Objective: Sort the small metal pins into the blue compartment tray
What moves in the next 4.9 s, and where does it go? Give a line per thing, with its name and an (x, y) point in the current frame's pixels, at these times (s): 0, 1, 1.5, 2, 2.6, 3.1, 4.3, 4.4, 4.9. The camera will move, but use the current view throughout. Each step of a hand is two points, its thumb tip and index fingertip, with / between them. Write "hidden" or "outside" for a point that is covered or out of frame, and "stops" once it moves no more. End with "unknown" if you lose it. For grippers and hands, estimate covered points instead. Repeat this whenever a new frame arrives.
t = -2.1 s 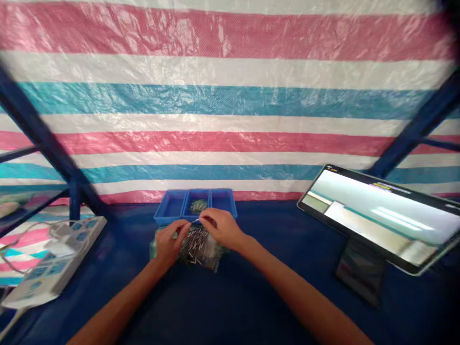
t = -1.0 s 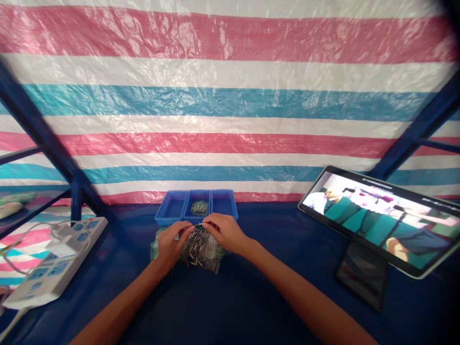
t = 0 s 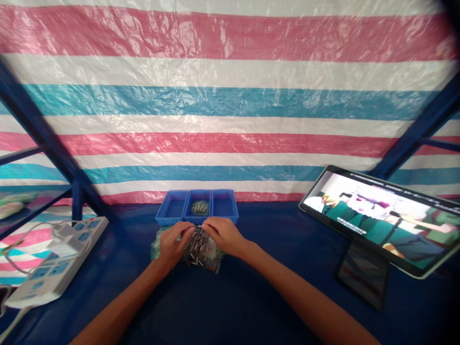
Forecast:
small metal pin: (198, 226) (186, 217) (189, 216) (193, 220) (193, 221) (197, 221) (198, 222) (198, 221) hidden
left hand: (192, 229)/(194, 229) (183, 224)/(185, 218) (184, 223)/(189, 217) (189, 225)/(190, 220) (188, 225)/(190, 222) (193, 226)/(193, 222) (192, 227)/(194, 226) (188, 225)/(191, 224) (183, 216)/(182, 214)
right hand: (203, 227)/(202, 233) (205, 224)/(204, 231) (206, 222)/(203, 225) (204, 226)/(198, 218) (201, 229)/(203, 230) (207, 221)/(206, 223) (205, 222)/(202, 224) (206, 221)/(202, 221) (216, 215)/(213, 213)

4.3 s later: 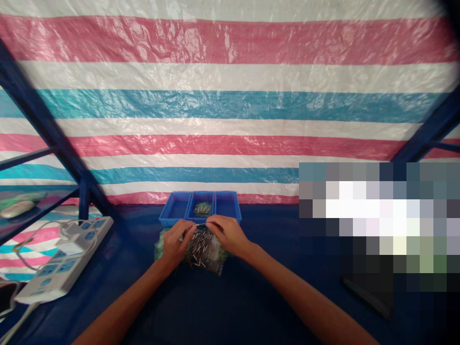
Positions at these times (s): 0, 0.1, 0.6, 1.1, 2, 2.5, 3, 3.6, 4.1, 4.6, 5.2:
left hand: (194, 229)/(197, 229) (191, 228)/(194, 227) (186, 218)/(185, 216) (187, 218)/(188, 216) (194, 228)/(198, 225) (199, 233)/(203, 231) (196, 226)/(195, 211) (203, 231)/(202, 231) (198, 225)/(198, 226) (196, 227)/(197, 227) (200, 230)/(200, 228)
right hand: (207, 225)/(204, 227) (209, 224)/(204, 224) (218, 218)/(215, 216) (220, 220)/(217, 217) (214, 230)/(216, 227) (215, 228)/(216, 227) (217, 215)/(215, 216) (214, 219)/(212, 220) (208, 225)/(208, 226) stops

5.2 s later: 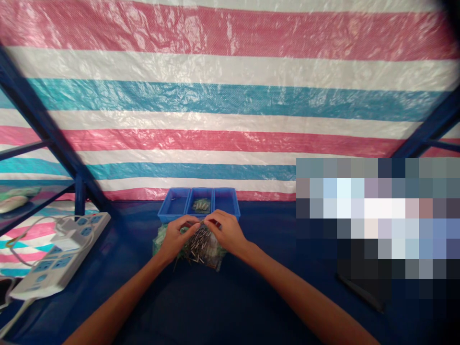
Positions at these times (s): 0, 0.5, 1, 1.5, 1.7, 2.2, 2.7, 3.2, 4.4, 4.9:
small clear zip bag: (202, 223) (201, 224) (200, 226) (202, 225) (201, 226) (200, 224) (200, 223) (197, 219) (199, 231) (221, 203)
left hand: (199, 226)/(199, 225) (201, 228)/(201, 227) (198, 228)/(198, 228) (196, 228)/(197, 228) (195, 228)/(197, 229) (197, 228)/(197, 227) (195, 225)/(195, 223) (195, 223)/(191, 210) (188, 218)/(193, 225) (184, 216)/(190, 222)
right hand: (206, 222)/(204, 224) (205, 223)/(203, 225) (204, 226)/(203, 228) (208, 218)/(206, 222) (208, 220)/(205, 222) (208, 220)/(204, 224) (207, 221)/(204, 224) (212, 218)/(202, 215) (202, 228)/(204, 231) (234, 201)/(234, 197)

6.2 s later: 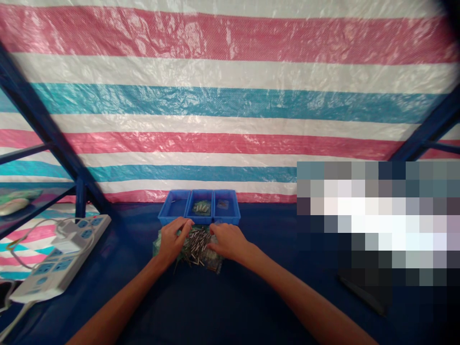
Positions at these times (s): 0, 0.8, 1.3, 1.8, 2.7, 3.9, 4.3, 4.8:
small clear zip bag: hidden (214, 229) (205, 221) (202, 223) (198, 223) (199, 223) stops
left hand: (191, 223)/(193, 228) (191, 224)/(194, 224) (197, 226)/(197, 226) (196, 228)/(197, 227) (194, 225)/(190, 219) (197, 227)/(195, 225) (195, 226)/(195, 235) (199, 225)/(199, 237)
right hand: (208, 247)/(212, 234) (214, 222)/(211, 222) (214, 216)/(210, 220) (209, 220)/(206, 223) (205, 227)/(200, 221) (206, 223)/(201, 218) (208, 223)/(201, 218) (206, 227)/(202, 227)

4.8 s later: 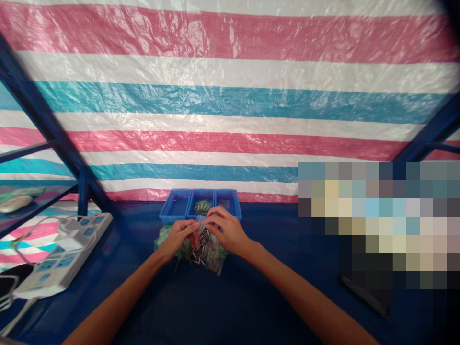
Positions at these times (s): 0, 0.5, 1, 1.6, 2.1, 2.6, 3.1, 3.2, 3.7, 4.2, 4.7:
left hand: (200, 224)/(200, 236) (202, 230)/(204, 232) (197, 223)/(191, 215) (198, 227)/(197, 220) (198, 227)/(199, 224) (197, 226)/(195, 229) (198, 226)/(198, 226) (198, 226)/(200, 223) (197, 224)/(197, 231) (197, 223)/(193, 213) (194, 220)/(199, 220)
right hand: (207, 226)/(204, 226) (207, 226)/(203, 222) (210, 224)/(202, 217) (208, 223)/(207, 225) (208, 222)/(207, 224) (206, 226)/(205, 224) (207, 224)/(205, 224) (207, 224)/(205, 225) (205, 227)/(204, 229) (214, 220)/(203, 215) (208, 224)/(205, 225)

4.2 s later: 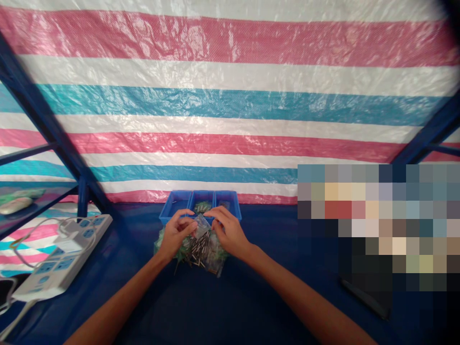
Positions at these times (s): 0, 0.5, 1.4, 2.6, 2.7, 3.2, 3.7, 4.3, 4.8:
left hand: (197, 225)/(193, 215) (194, 221)/(199, 222) (196, 225)/(194, 223) (198, 227)/(199, 232) (198, 226)/(200, 229) (196, 223)/(194, 221) (199, 227)/(198, 225) (197, 224)/(196, 219) (195, 224)/(197, 221)
right hand: (214, 221)/(203, 216) (208, 225)/(205, 226) (205, 229)/(202, 217) (207, 225)/(206, 228) (207, 225)/(206, 228) (211, 226)/(202, 222) (207, 225)/(204, 227) (206, 224)/(207, 228) (212, 223)/(206, 211)

